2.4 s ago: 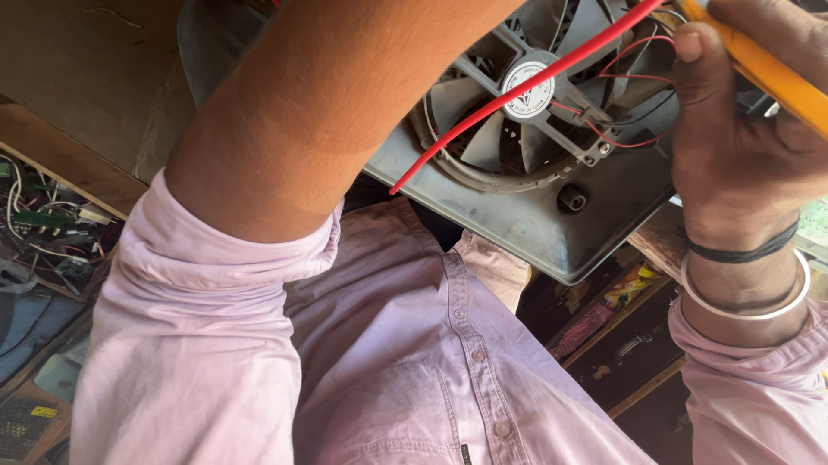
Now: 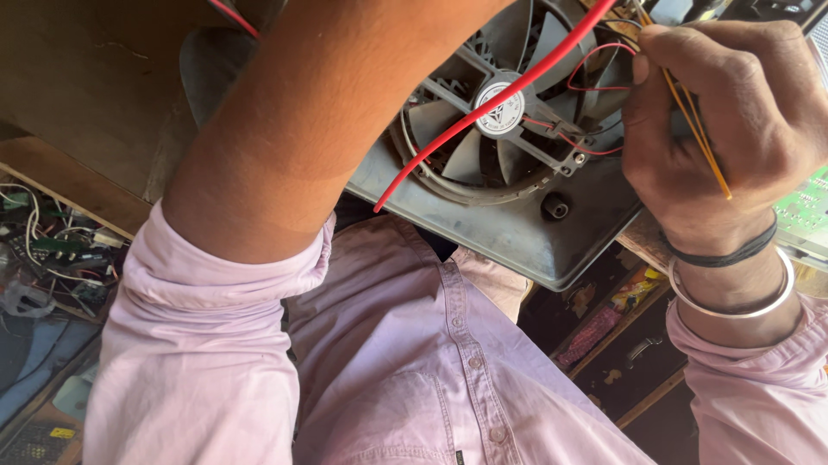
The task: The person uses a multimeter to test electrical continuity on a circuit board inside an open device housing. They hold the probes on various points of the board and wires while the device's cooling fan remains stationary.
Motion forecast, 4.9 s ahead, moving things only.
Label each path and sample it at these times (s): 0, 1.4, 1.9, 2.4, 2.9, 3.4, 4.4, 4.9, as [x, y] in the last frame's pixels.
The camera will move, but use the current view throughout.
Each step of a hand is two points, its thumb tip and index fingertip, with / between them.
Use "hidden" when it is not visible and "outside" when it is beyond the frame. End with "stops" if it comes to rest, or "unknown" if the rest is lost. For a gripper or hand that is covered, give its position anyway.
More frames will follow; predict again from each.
yellow tweezers: [690, 116] hidden hidden [702, 188] [711, 186] [726, 185] [777, 154] [791, 153]
right hand: [647, 115]/[670, 73] [577, 144]/[590, 122] [663, 134]/[695, 82] [687, 144]/[743, 77] [686, 146]/[743, 78] [693, 145]/[754, 70] [722, 114]/[752, 66] [714, 104]/[745, 63]

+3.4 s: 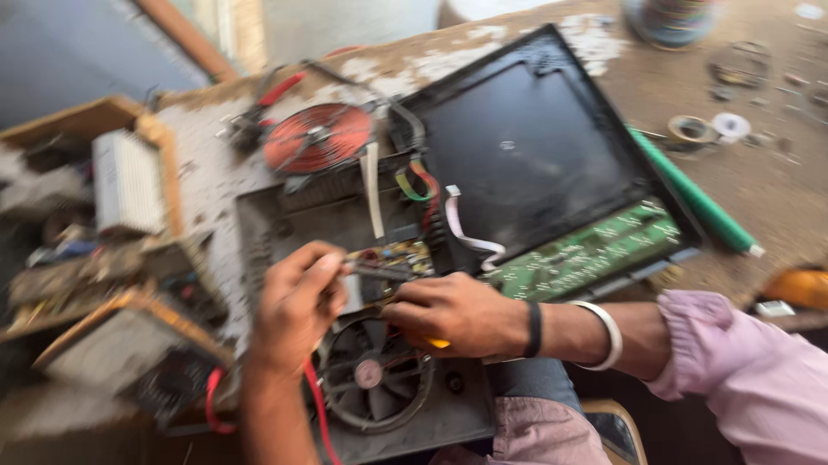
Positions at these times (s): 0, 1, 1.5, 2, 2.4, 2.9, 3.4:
multimeter test probes with red and black leads: [373, 270] [364, 284] [358, 290] [348, 287] stops
yellow tweezers: [437, 342] [418, 336] [411, 341] [412, 330] [421, 325] [412, 320] [409, 321]
right hand: [412, 339]/[390, 314] [395, 335]/[373, 329] [383, 340]/[365, 336] [384, 329]/[365, 323] [389, 321]/[369, 313] [381, 315]/[365, 308] [377, 317]/[363, 312]

